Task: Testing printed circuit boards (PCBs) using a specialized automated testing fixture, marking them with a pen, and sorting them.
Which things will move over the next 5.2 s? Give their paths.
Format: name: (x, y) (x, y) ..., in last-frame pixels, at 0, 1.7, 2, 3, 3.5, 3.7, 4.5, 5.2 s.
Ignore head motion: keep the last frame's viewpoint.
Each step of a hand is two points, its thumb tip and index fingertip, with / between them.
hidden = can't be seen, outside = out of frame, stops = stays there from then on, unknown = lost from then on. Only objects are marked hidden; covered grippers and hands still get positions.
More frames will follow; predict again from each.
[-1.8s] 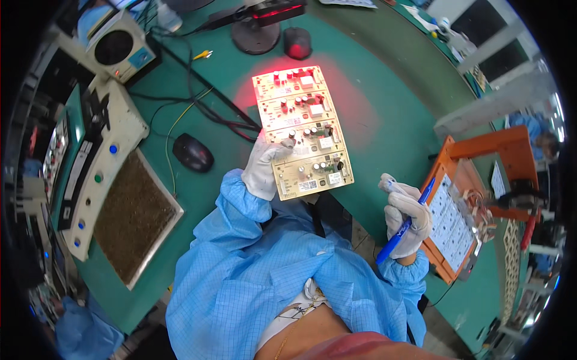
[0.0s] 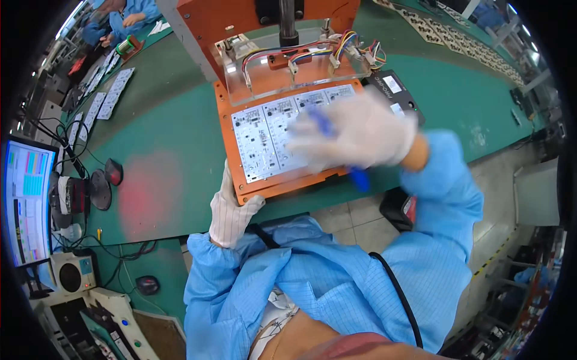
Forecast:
blue pen: (339, 150) hidden (124, 92) (122, 61) (109, 275) (127, 317) (113, 254) (136, 311)
four-section circuit board panel: (94, 342) (94, 342) (108, 348) (102, 346) (161, 354) stops
four-section circuit board panel: (115, 93) (115, 93) (113, 95) (72, 56) (100, 302) (128, 351) (109, 353) (113, 354)
left hand: (264, 195)/(230, 159) (94, 311)/(86, 308) outside outside (168, 350)/(156, 349) outside outside outside

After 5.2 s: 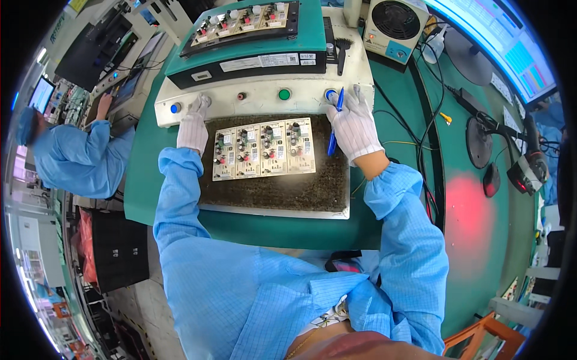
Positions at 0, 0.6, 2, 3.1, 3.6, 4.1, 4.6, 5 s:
blue pen: (335, 122) (335, 121) (378, 173) outside stops
four-section circuit board panel: (263, 148) (263, 148) (321, 154) (444, 251) (444, 250) (455, 230) (459, 203) (462, 185)
left hand: (198, 117)/(205, 97) (192, 118)/(206, 96) (268, 175)/(301, 153) (450, 247)/(459, 224) (450, 246)/(458, 222) (461, 224)/(466, 198) (460, 196)/(466, 177) (463, 178)/(468, 152)
right hand: (333, 113)/(333, 102) (334, 113)/(332, 105) (370, 174)/(381, 156) (454, 354)/(465, 349) (454, 352)/(466, 346) stops

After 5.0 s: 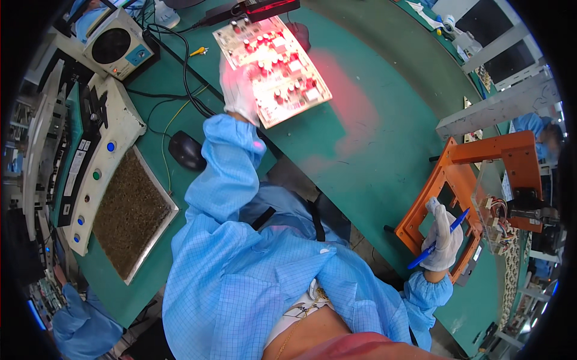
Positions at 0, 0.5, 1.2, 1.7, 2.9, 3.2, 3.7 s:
blue pen: (439, 238) (439, 238) (352, 215) (354, 216) (467, 305) (448, 269) (515, 297)
four-section circuit board panel: (273, 70) (265, 60) (317, 116) (315, 124) (460, 213) (455, 233) (452, 228)
left hand: (256, 67)/(242, 46) (247, 60)/(241, 50) (300, 128)/(301, 116) (298, 144)/(304, 135) (428, 248)/(440, 143) (417, 251)/(448, 227) (414, 251)/(431, 235)
right hand: (433, 218)/(439, 204) (432, 218)/(440, 201) (332, 190)/(332, 194) (332, 193)/(331, 193) (467, 275)/(481, 263) (447, 263)/(454, 248) (538, 265)/(548, 248)

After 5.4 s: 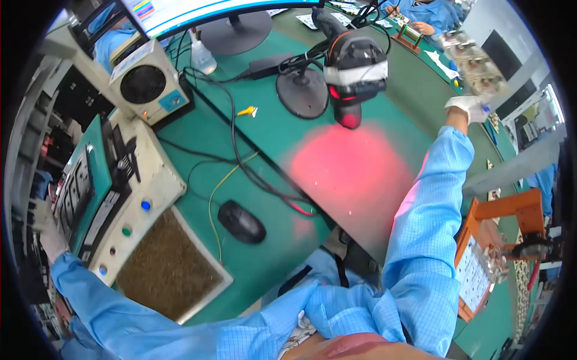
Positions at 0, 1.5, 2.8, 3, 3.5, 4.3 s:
blue pen: (485, 110) (315, 208) (171, 217) (170, 218) (171, 210) (263, 247)
four-section circuit board panel: (43, 216) (177, 275) (177, 275) (177, 275) (177, 275) (204, 232)
four-section circuit board panel: (473, 65) (71, 186) (70, 215) (70, 215) (70, 215) hidden
left hand: (53, 223)/(47, 208) (57, 210)/(53, 207) (118, 279)/(106, 263) (117, 279)/(106, 264) (114, 280)/(104, 264) (194, 288)/(196, 249)
right hand: (492, 93)/(484, 88) (279, 191)/(275, 171) (167, 215)/(167, 211) (165, 216)/(163, 212) (173, 212)/(161, 202) (246, 252)/(242, 230)

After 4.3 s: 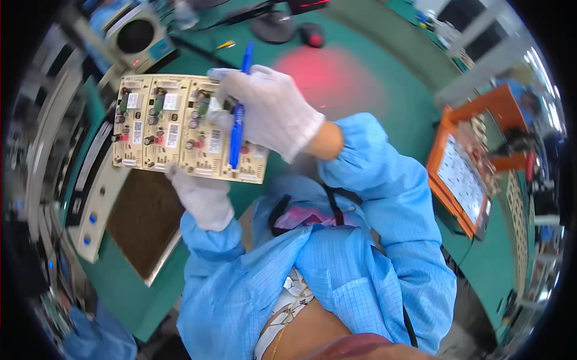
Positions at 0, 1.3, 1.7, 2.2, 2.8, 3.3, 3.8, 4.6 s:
blue pen: (241, 106) (519, 198) (519, 207) (554, 207) (471, 220) (466, 234) (505, 201) (478, 231)
four-section circuit board panel: (462, 178) (462, 178) (462, 178) (462, 178) (462, 178) (480, 203) (513, 186) hidden
four-section circuit board panel: (189, 126) (321, 113) (322, 110) (313, 89) (299, 72) (255, 44) (235, 50) (320, 90)
left hand: (177, 161)/(182, 128) (314, 111)/(300, 89) (309, 106)/(296, 87) (300, 85)/(288, 66) (288, 67)/(277, 49) (244, 43)/(252, 41) (227, 48)/(234, 45) (310, 88)/(295, 63)
right hand: (226, 115)/(223, 89) (525, 190)/(526, 186) (522, 195)/(526, 197) (552, 176)/(559, 178) (470, 210)/(472, 195) (466, 226)/(474, 211) (509, 202)/(511, 193) (489, 232)/(475, 221)

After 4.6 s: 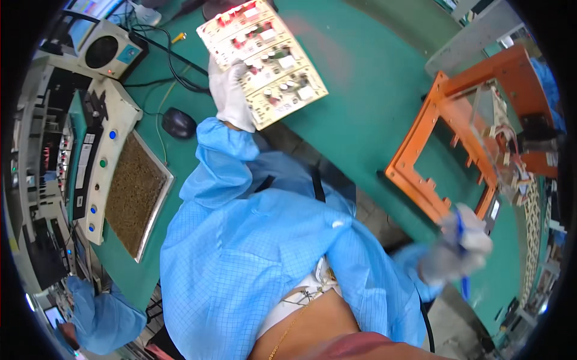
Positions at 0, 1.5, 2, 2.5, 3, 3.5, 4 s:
blue pen: (463, 252) (448, 210) (438, 228) (461, 285) (441, 227) (436, 248) (375, 290)
four-section circuit board panel: (263, 61) (372, 103) (414, 122) (469, 167) (451, 173) stops
left hand: (239, 64)/(224, 41) (334, 144)/(319, 83) (392, 156)/(389, 94) (408, 154)/(413, 65) (403, 195)/(431, 176) (408, 212)/(425, 209) (389, 279)/(397, 287)
right hand: (477, 258)/(462, 235) (453, 174)/(474, 131) (445, 193)/(440, 165) (476, 239)/(490, 222) (438, 208)/(447, 191) (449, 238)/(461, 232) (381, 289)/(385, 287)

